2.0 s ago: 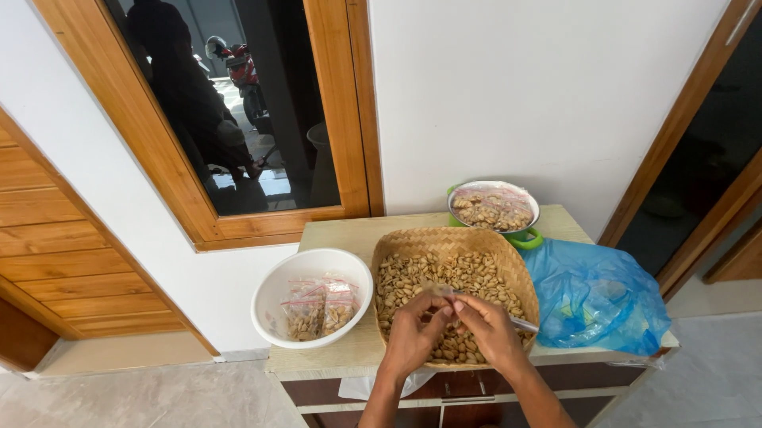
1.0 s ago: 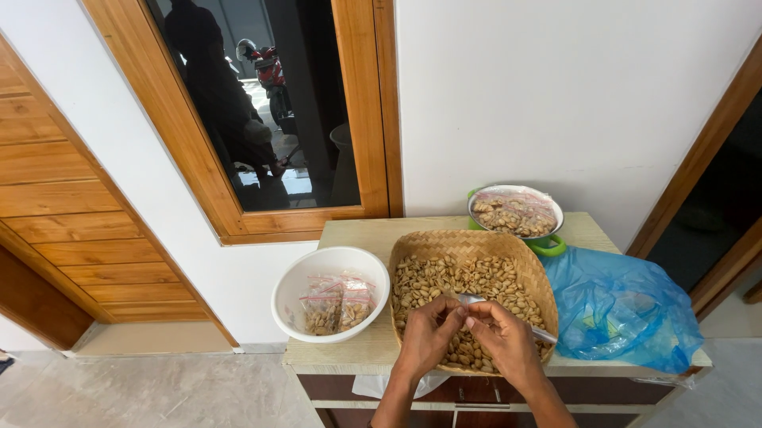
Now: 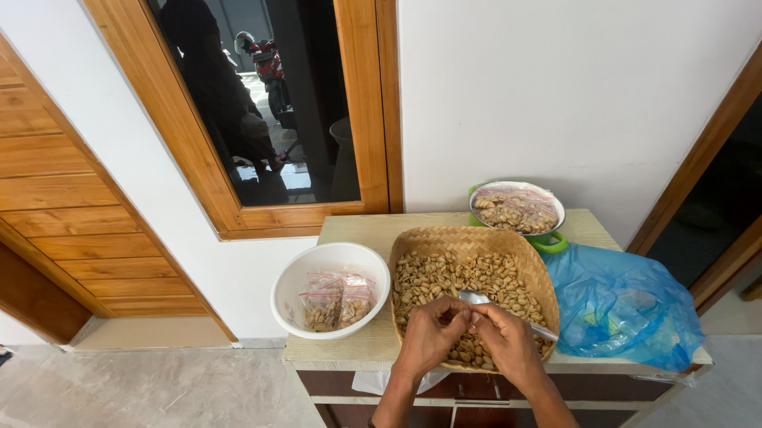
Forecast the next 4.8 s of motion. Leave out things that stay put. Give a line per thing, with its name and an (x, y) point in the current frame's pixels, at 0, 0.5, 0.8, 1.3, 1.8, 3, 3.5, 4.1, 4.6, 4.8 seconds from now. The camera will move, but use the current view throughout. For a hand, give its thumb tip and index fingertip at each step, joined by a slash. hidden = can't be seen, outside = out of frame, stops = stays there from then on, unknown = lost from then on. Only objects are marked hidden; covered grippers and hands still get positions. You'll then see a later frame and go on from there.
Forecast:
metal spoon: (508, 314) (509, 316) (509, 315) (512, 319) (516, 317) (491, 315) (497, 283) (502, 254) (493, 257) (490, 264)
small clear zip bag: (467, 311) (467, 313) (466, 314) (469, 314) (470, 318) (435, 298) stops
left hand: (470, 315)/(473, 313) (460, 319)/(460, 322) (460, 320)/(458, 323) (478, 332)/(480, 295) (481, 332)/(478, 297) (453, 300)/(435, 274) stops
right hand: (470, 317)/(461, 313) (476, 320)/(476, 318) (482, 324)/(466, 317) (481, 319)/(472, 323) (488, 316)/(472, 309) (508, 331)/(527, 333) (523, 287)/(524, 290) (517, 248)/(512, 245) (517, 250)/(509, 248) (513, 254)/(505, 253)

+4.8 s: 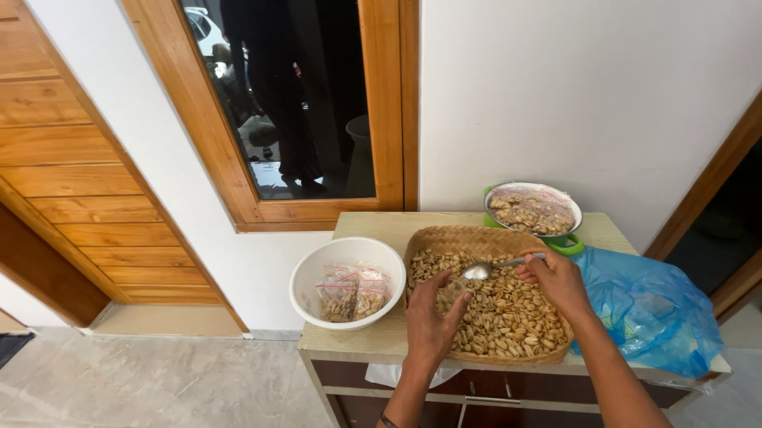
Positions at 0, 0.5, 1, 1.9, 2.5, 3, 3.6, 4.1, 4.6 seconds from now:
metal spoon: (504, 264) (500, 273) (507, 269) (502, 257) (505, 282) (505, 281) (513, 271) (522, 297) (525, 311)
right hand: (528, 255)/(520, 254) (522, 261)/(515, 262) (536, 257)/(525, 258) (518, 229)/(510, 240) (525, 259)/(515, 266) (532, 266)/(523, 272) (539, 253)/(526, 259) (550, 285)/(539, 285) (468, 308)/(466, 296)

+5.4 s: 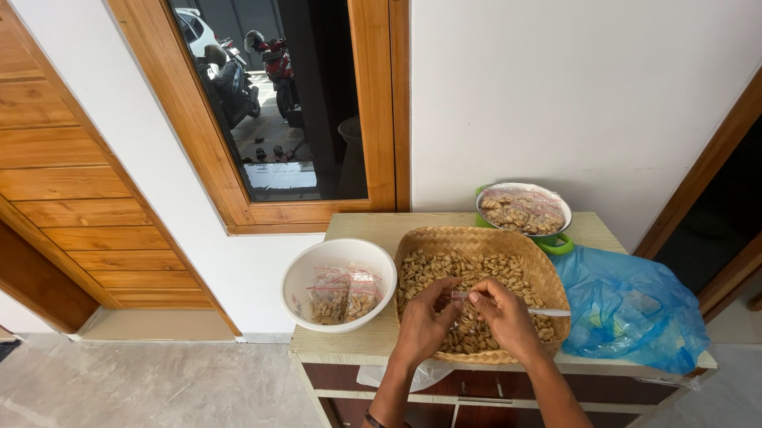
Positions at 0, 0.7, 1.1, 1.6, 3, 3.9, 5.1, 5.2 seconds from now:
left hand: (461, 302)/(462, 281) (457, 302)/(456, 303) (455, 296)/(455, 300) (462, 308)/(461, 292) (454, 303)/(452, 291) stops
right hand: (470, 295)/(470, 303) (463, 305)/(462, 304) (465, 302)/(460, 302) (467, 306)/(461, 295) stops

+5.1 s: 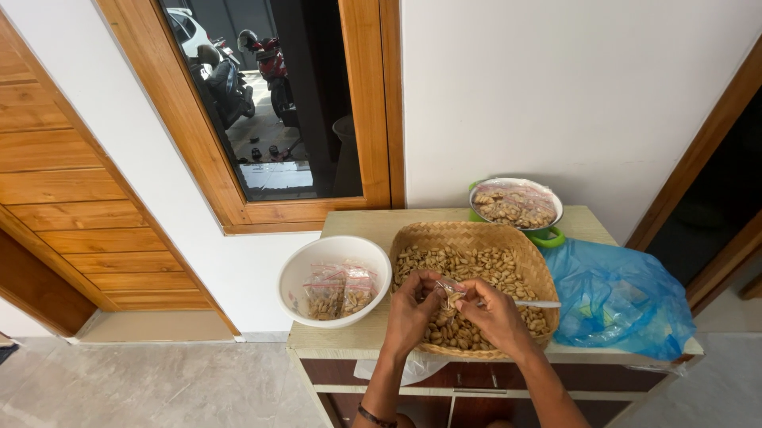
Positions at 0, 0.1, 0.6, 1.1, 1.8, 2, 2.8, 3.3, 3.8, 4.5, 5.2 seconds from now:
left hand: (442, 290)/(442, 281) (443, 290)/(442, 280) (451, 298)/(450, 283) (448, 296)/(446, 280) (453, 305)/(448, 281) (454, 306)/(452, 280) (447, 309)/(439, 273) (447, 310)/(439, 271) (447, 309)/(441, 275) (452, 309)/(440, 272) (447, 299)/(442, 281)
right hand: (455, 303)/(454, 294) (456, 302)/(458, 302) (457, 298)/(466, 309) (460, 288)/(456, 298) (457, 295)/(453, 295) (455, 296)/(454, 297) (453, 301)/(451, 279) (453, 305)/(452, 281) (455, 303)/(452, 283) (451, 309)/(452, 276) (464, 284)/(460, 289)

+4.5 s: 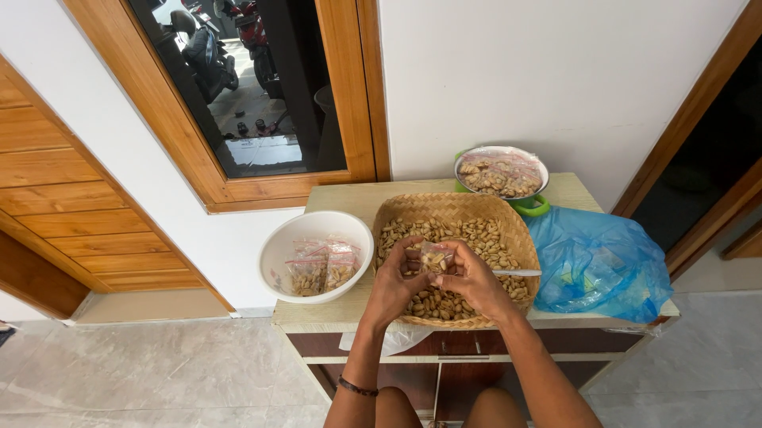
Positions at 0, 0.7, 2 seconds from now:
small clear zip bag: (435, 259) (433, 255) (305, 268)
left hand: (435, 277)/(423, 240) (430, 267)/(425, 250) (299, 264)/(308, 261)
right hand: (435, 277)/(436, 244) (449, 252)/(445, 257) (448, 261)/(440, 260)

